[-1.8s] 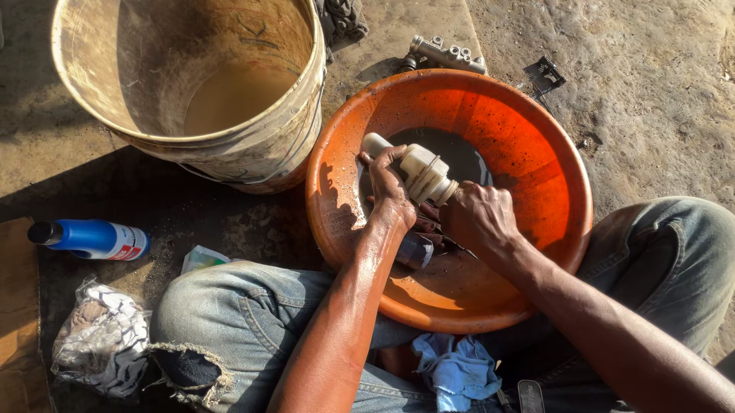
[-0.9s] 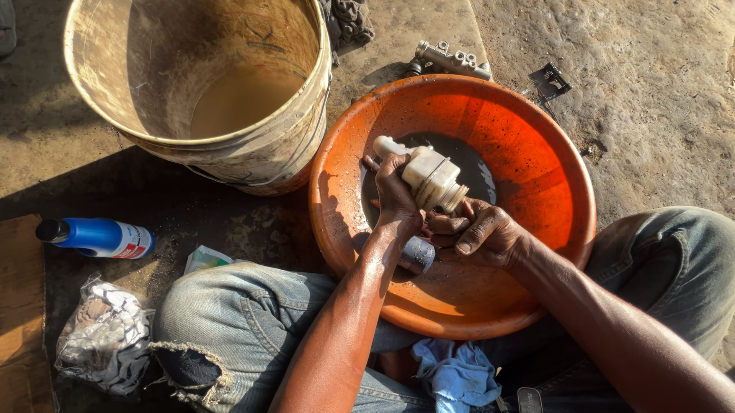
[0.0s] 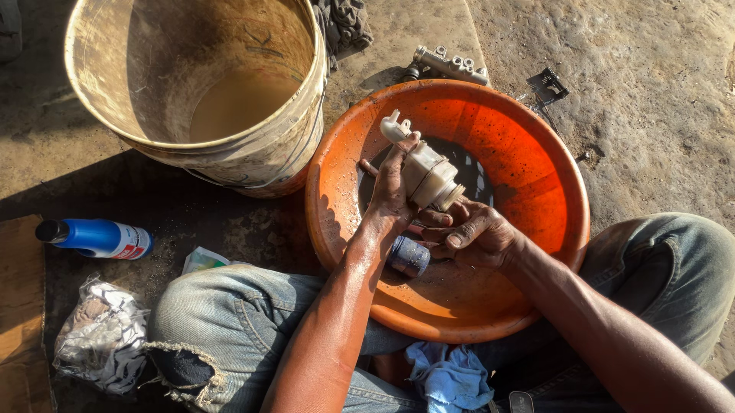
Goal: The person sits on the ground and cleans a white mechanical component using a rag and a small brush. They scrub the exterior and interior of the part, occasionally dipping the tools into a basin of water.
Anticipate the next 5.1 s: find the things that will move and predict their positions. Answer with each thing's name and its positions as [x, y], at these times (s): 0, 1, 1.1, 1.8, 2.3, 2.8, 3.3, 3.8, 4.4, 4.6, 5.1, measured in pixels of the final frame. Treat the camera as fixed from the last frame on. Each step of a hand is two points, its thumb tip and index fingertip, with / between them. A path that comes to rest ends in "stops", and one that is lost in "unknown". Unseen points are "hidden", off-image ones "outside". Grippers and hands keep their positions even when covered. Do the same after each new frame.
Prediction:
white plastic fluid reservoir: [424, 170] [419, 176] [418, 176] [420, 170] [420, 163] [423, 167] [424, 169] [424, 170] [424, 173] [425, 175] [403, 179]
left hand: [410, 139]/[422, 138] [403, 145]/[413, 148] [406, 144]/[416, 148] [408, 142]/[422, 143] [408, 138]/[422, 144] [416, 142]/[420, 148] [417, 143]/[423, 150] [414, 145]/[423, 153] [417, 147]/[423, 155] [416, 148]/[422, 154] [397, 145]/[420, 150]
right hand: [445, 243]/[421, 206] [431, 244]/[417, 208] [427, 247]/[416, 204] [434, 242]/[416, 211] [433, 201]/[423, 193] [426, 223]/[421, 192] [431, 223]/[420, 190] [434, 231]/[421, 193] [429, 231]/[424, 204] [428, 224]/[432, 205] [438, 205]/[426, 195]

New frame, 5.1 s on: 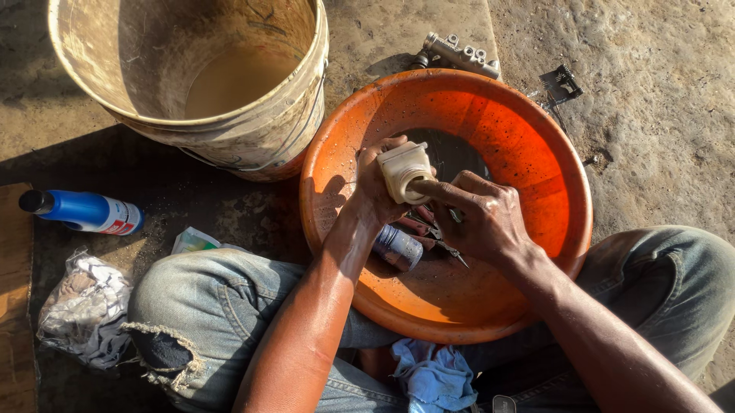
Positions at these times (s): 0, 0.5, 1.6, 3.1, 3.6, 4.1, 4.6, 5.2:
white plastic fluid reservoir: [405, 170] [400, 169] [394, 165] [407, 159] [402, 159] [402, 154] [398, 149] [387, 143]
blue rag: [434, 375] [434, 375] [434, 375] [434, 375] [434, 375] [434, 375] [434, 375] [479, 190]
left hand: [401, 134]/[425, 140] [390, 138]/[414, 144] [380, 135]/[402, 139] [384, 126]/[414, 125] [384, 133]/[413, 148] [387, 125]/[398, 129] [372, 117]/[392, 124] [358, 112]/[389, 117]
right hand: [439, 199]/[427, 188] [426, 208]/[419, 195] [434, 206]/[429, 193] [457, 171]/[467, 170] [417, 179]/[429, 175] [432, 189]/[429, 189] [446, 297]/[425, 275] [497, 183]/[487, 162]

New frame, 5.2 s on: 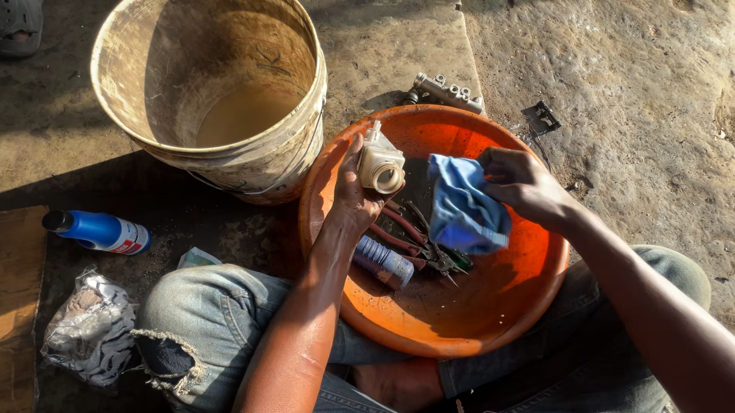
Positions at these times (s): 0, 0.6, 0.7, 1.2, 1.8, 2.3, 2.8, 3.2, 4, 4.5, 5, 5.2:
white plastic fluid reservoir: [380, 164] [377, 168] [379, 167] [378, 173] [382, 174] [383, 175] [389, 169] [399, 176] [377, 170] [390, 174] [383, 169] [383, 171]
blue rag: [465, 206] [432, 176] [431, 175] [443, 193] [426, 188] [429, 195] [443, 171] [437, 172] [440, 161] [431, 187] [436, 193] [438, 195]
left hand: [353, 137]/[382, 142] [353, 140]/[376, 146] [355, 140]/[377, 147] [356, 142]/[376, 146] [360, 144]/[379, 150] [360, 146]/[381, 154] [364, 145]/[395, 148] [383, 154]/[410, 158] [361, 146]/[381, 149] [368, 145]/[399, 149] [355, 143]/[385, 150] [359, 147]/[387, 150]
right hand: [478, 198]/[469, 181] [421, 199]/[406, 168] [423, 204]/[408, 171] [447, 178]/[450, 174] [441, 213]/[430, 195] [439, 209]/[439, 200] [459, 155]/[460, 150] [451, 153]/[449, 145] [494, 130]/[489, 129] [433, 194]/[437, 165] [418, 193]/[414, 181] [429, 189]/[422, 176]

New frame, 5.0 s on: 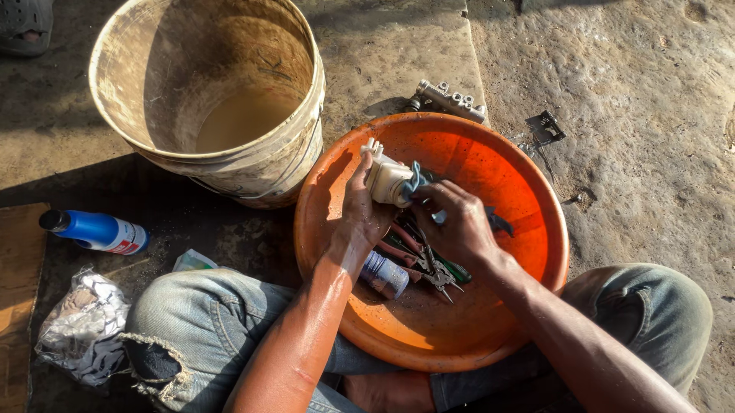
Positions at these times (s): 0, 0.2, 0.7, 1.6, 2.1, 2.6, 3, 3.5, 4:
blue rag: [442, 204] [445, 206] [465, 213] [463, 213] [472, 217] [470, 216] [471, 212] [435, 206] [429, 204]
left hand: [361, 151]/[392, 159] [366, 155]/[394, 159] [386, 162]/[398, 165] [395, 172]/[397, 165] [393, 174]/[389, 157] [408, 179]/[399, 171] [407, 176]/[397, 171] [388, 168]/[388, 164] [395, 169]/[387, 163]
right hand: [423, 204]/[419, 192] [434, 201]/[427, 187] [409, 205]/[411, 197] [407, 212]/[407, 204] [427, 190]/[422, 192] [436, 188]/[428, 190] [420, 212]/[420, 207] [443, 185]/[444, 177] [415, 205]/[422, 182]

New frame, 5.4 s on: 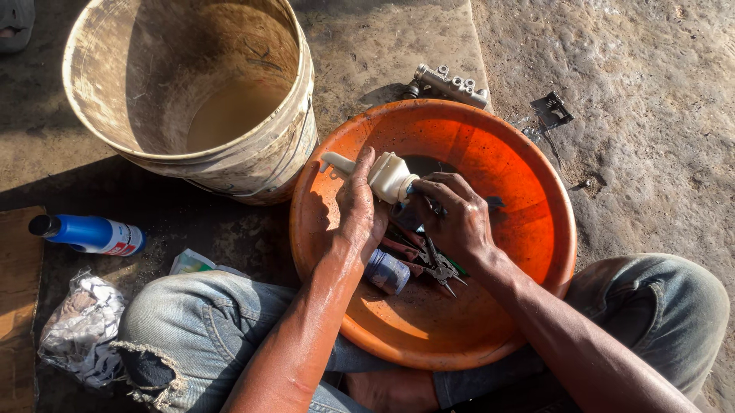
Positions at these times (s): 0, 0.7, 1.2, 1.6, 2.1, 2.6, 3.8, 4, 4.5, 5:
white plastic fluid reservoir: [382, 177] [380, 179] [384, 180] [384, 167] [381, 180] [388, 190] [395, 188] [399, 189] [393, 191] [388, 187]
blue rag: [430, 206] [429, 222] [427, 225] [444, 204] [442, 208] [421, 212] [419, 226] [419, 229] [410, 234] [407, 228]
left hand: [367, 153]/[374, 160] [371, 163]/[379, 156] [374, 162]/[383, 157] [348, 146]/[387, 154] [365, 152]/[388, 165] [383, 165]/[394, 174] [401, 165]/[399, 170] [401, 165]/[406, 168] [398, 172]/[405, 178] [390, 168]/[395, 167]
right hand: [415, 198]/[417, 184] [409, 203]/[401, 212] [410, 206]/[396, 213] [454, 172]/[462, 163] [447, 183]/[444, 164] [424, 238]/[410, 205] [409, 245]/[402, 215] [415, 244]/[402, 212] [414, 245]/[404, 209] [409, 245]/[390, 200]

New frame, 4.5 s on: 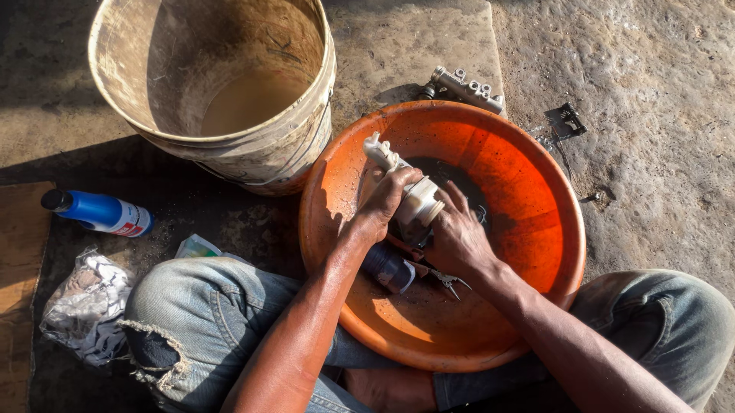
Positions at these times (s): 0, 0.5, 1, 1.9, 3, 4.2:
white plastic fluid reservoir: [409, 188] [406, 183] [406, 186] [415, 181] [419, 172] [421, 171]
blue rag: [423, 232] [424, 225] [426, 231] [425, 227] [429, 214] [429, 213]
left hand: [417, 169]/[421, 176] [409, 165]/[413, 164] [404, 159]/[416, 165] [420, 171]/[421, 158] [408, 172]/[412, 146] [409, 171]/[413, 148]
right hand: [426, 244]/[419, 207] [425, 242]/[408, 196] [423, 235]/[418, 199] [423, 254]/[410, 202] [437, 230]/[422, 181] [439, 219]/[423, 176]

